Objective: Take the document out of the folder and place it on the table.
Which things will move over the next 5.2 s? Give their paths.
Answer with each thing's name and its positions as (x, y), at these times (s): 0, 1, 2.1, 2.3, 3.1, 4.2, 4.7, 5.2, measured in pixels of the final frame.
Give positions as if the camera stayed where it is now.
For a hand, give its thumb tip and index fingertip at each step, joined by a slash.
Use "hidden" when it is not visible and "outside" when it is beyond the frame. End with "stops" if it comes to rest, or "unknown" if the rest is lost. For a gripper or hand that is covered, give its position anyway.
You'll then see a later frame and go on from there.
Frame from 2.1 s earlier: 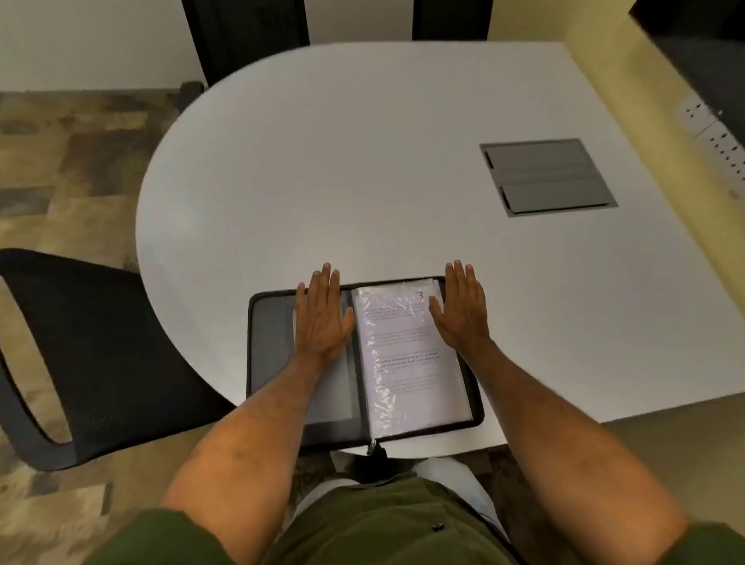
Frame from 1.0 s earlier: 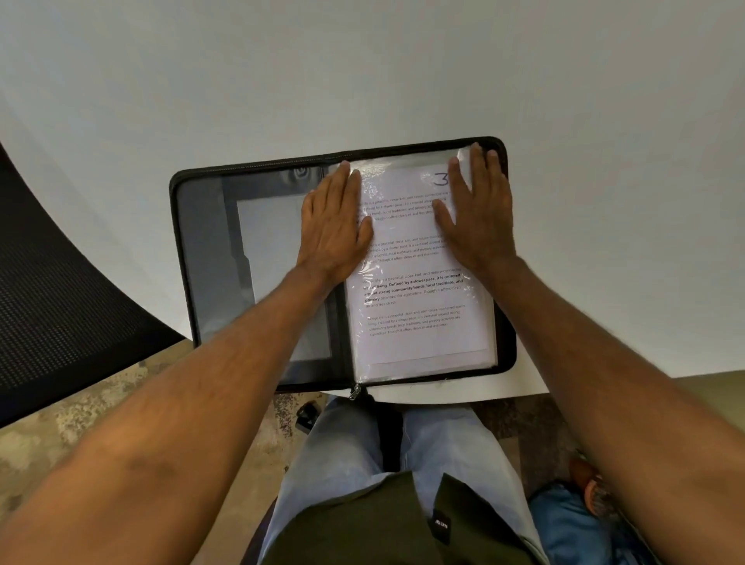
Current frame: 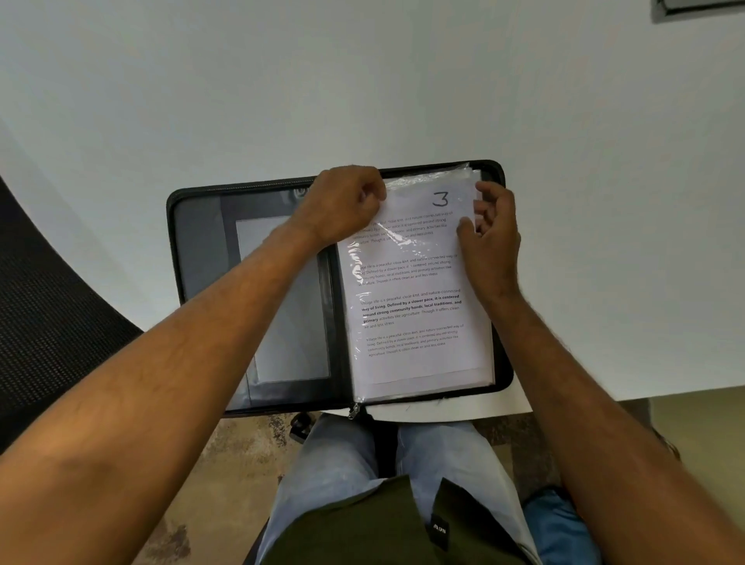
printed sheet marked 3: (417, 283) (409, 221) (397, 169) (399, 174) (379, 91) (380, 71) stops
clear plastic sleeve: (417, 283) (413, 285) (411, 289) (415, 291) (415, 295) (416, 290) (367, 316) (273, 314)
left hand: (367, 194)/(380, 199) (372, 121)/(372, 124) (325, 150)/(325, 157) (314, 118)/(321, 119) (319, 99)/(320, 111) (342, 218)/(343, 209) (327, 291)/(335, 289) (217, 304)/(262, 311)
right hand: (466, 222)/(475, 192) (462, 225)/(468, 204) (459, 231)/(458, 217) (461, 232)/(458, 217) (457, 223)/(456, 214) (454, 267)/(454, 258) (384, 324)/(370, 322) (263, 350)/(247, 353)

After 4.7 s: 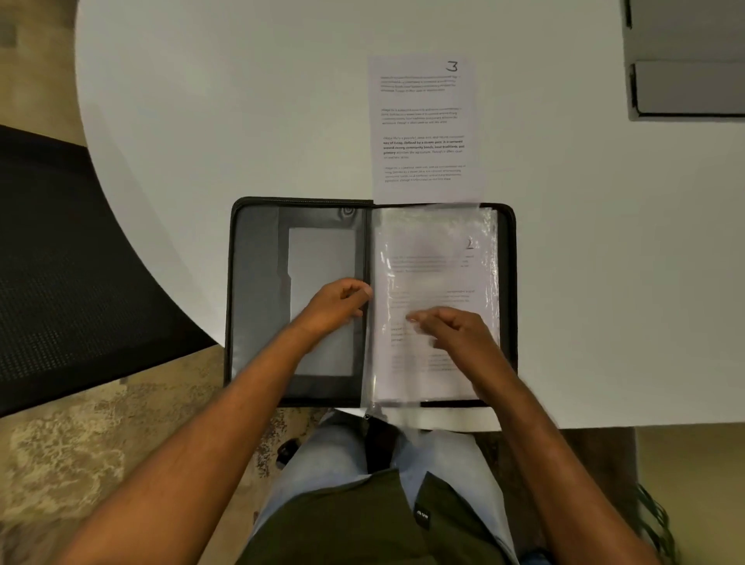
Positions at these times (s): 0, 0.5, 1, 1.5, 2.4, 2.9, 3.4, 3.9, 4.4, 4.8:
printed sheet marked 2: (435, 305) (435, 305) (435, 305) (435, 305) (435, 305) (435, 305) (435, 305) (433, 308) (434, 264) (434, 211)
clear plastic sleeve: (402, 312) (316, 306) stops
left hand: (368, 290)/(372, 291) (276, 288)/(306, 304) (256, 326)/(264, 329) (309, 314)/(303, 292) (408, 226)/(408, 200) (415, 211)/(418, 211) (409, 209)/(419, 214) (424, 231)/(428, 226) (428, 182)/(428, 186) (421, 123)/(423, 127)
right hand: (421, 314)/(408, 313) (313, 329)/(296, 332) (338, 341)/(326, 322) (452, 299)/(480, 265) (467, 248)/(471, 226) (475, 235)/(501, 208) (489, 249)/(490, 233) (493, 245)/(491, 235) (494, 250)/(493, 239) (484, 260)/(483, 247)

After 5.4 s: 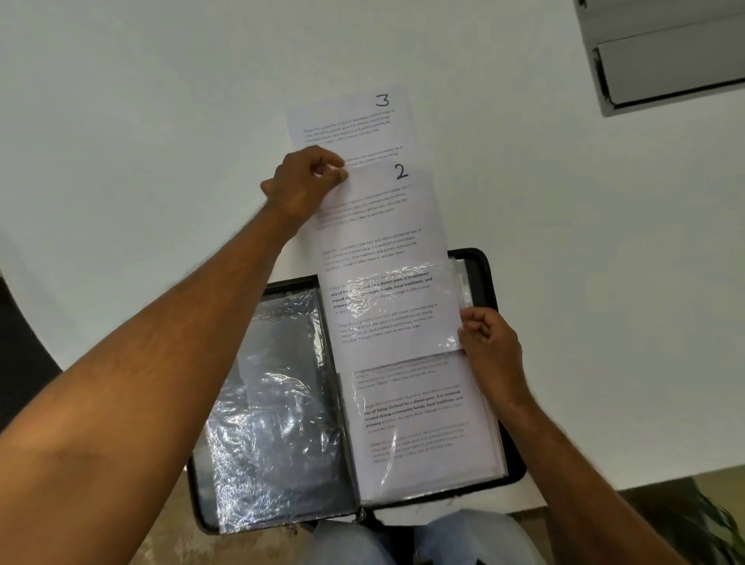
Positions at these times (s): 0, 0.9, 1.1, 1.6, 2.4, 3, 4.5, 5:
printed sheet marked 2: (384, 266) (380, 262) (368, 221) (364, 183) stops
clear plastic sleeve: (410, 379) (411, 380) (411, 379) (411, 382) (351, 442) (250, 434) (276, 408) (276, 408)
left hand: (347, 167)/(342, 166) (324, 248)/(317, 254) (312, 209)/(311, 216) (302, 182)/(300, 172) (297, 384)/(304, 377) (169, 426)/(224, 422) (363, 318)/(357, 288) (380, 295)/(372, 292)
right hand: (464, 331)/(461, 315) (465, 332)/(463, 317) (462, 329)/(463, 318) (466, 329)/(463, 318) (351, 417)/(340, 412) (218, 484)/(220, 447) (433, 321)/(435, 292) (447, 322)/(469, 284)

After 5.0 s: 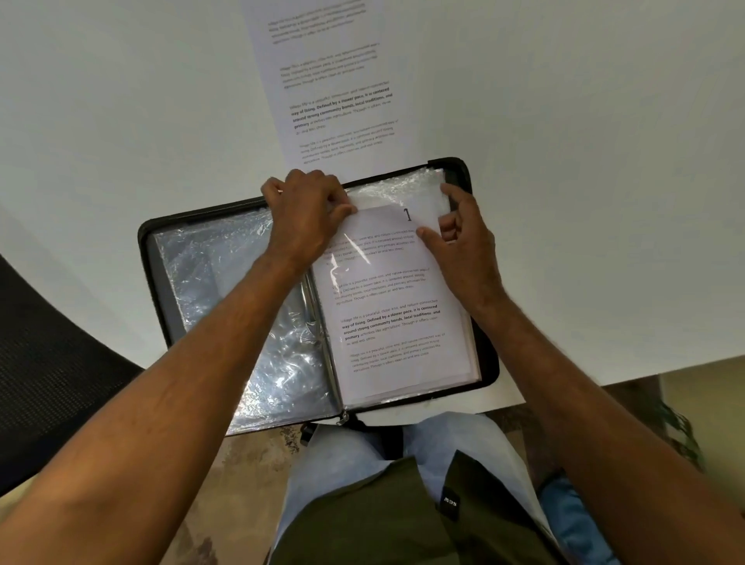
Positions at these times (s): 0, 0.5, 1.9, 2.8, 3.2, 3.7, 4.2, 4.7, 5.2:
printed sheet marked 1: (392, 297) (391, 294) (378, 242) (362, 178) (331, 85) stops
clear plastic sleeve: (392, 289) (391, 291) (390, 296) (389, 296) (394, 297) (389, 293) (358, 304) (240, 338) (246, 327)
left hand: (354, 205)/(346, 204) (350, 200)/(347, 196) (351, 150)/(349, 152) (301, 172)/(290, 185) (265, 91)/(267, 97) (269, 113)/(270, 100) (306, 295)/(309, 290) (204, 334)/(247, 336) (200, 359)/(211, 368)
right hand: (422, 229)/(445, 190) (438, 230)/(446, 215) (440, 238)/(441, 223) (439, 243)/(439, 232) (437, 239)/(437, 228) (437, 246)/(437, 237) (378, 306)/(368, 303) (223, 355)/(218, 344) (213, 380)/(205, 358)

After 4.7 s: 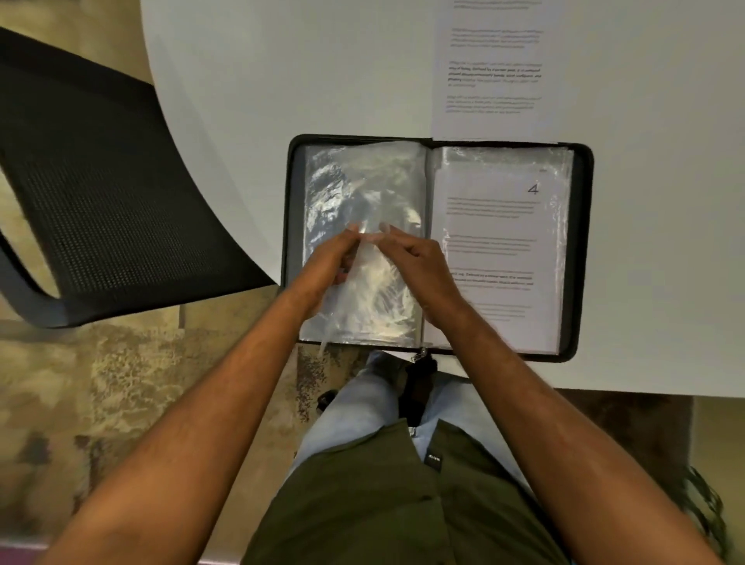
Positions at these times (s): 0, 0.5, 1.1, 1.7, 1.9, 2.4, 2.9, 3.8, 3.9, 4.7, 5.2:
printed sheet marked 4: (495, 259) (495, 259) (495, 259) (495, 259) (495, 259) (495, 259) (497, 252) (493, 251) (497, 227) (517, 131) (496, 145)
left hand: (355, 222)/(369, 247) (316, 260)/(321, 272) (324, 269)/(310, 242) (443, 217)/(440, 193) (467, 183)/(465, 155) (490, 158)/(483, 157) (489, 157)/(483, 155) (507, 169)/(502, 166) (511, 147)/(504, 148) (520, 46)/(501, 45) (453, 133)/(446, 137)
right hand: (370, 241)/(362, 234) (334, 274)/(328, 256) (494, 247)/(514, 216) (526, 199)/(552, 169) (532, 201)/(537, 178) (551, 193)/(571, 173) (566, 201)/(567, 190) (570, 199)/(568, 190) (570, 200)/(570, 191) (557, 218)/(554, 211) (555, 216)/(555, 208)

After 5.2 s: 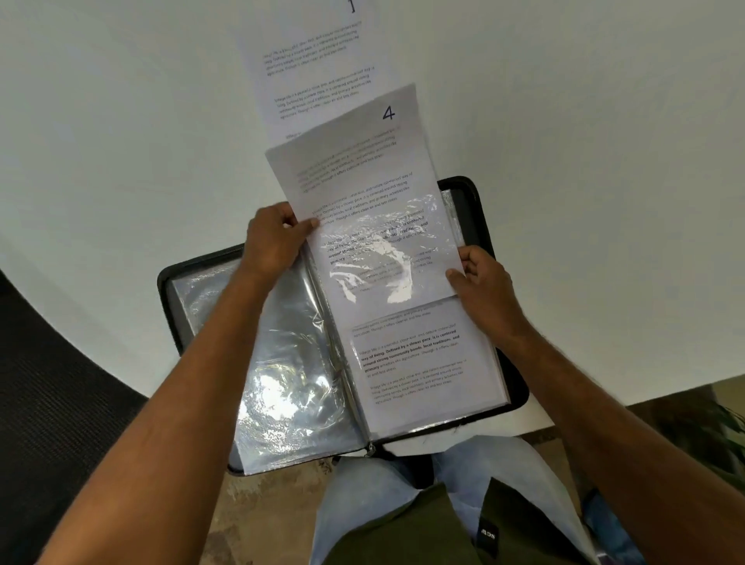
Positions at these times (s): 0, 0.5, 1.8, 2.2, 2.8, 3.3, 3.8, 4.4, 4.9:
printed sheet marked 4: (365, 210) (332, 102) (334, 121) stops
printed sheet marked 7: (421, 363) (421, 363) (421, 363) (421, 363) (421, 363) (421, 363) (421, 363) (421, 363) (409, 328)
clear plastic sleeve: (404, 315) (407, 320) (359, 355) (281, 392) (266, 364) (273, 355) stops
left hand: (312, 218)/(309, 222) (274, 123)/(276, 121) (317, 338)/(321, 330) (250, 366)/(265, 363) (220, 404)/(233, 411) (226, 405)/(224, 411) (288, 385)/(280, 355) (354, 253)/(346, 226) (336, 242)/(362, 246)
right hand: (451, 269)/(450, 257) (449, 270)/(446, 259) (384, 352)/(371, 347) (263, 418)/(260, 402) (246, 459)/(244, 420) (367, 369)/(375, 327) (413, 307)/(451, 253) (430, 302)/(428, 270) (458, 272)/(455, 251)

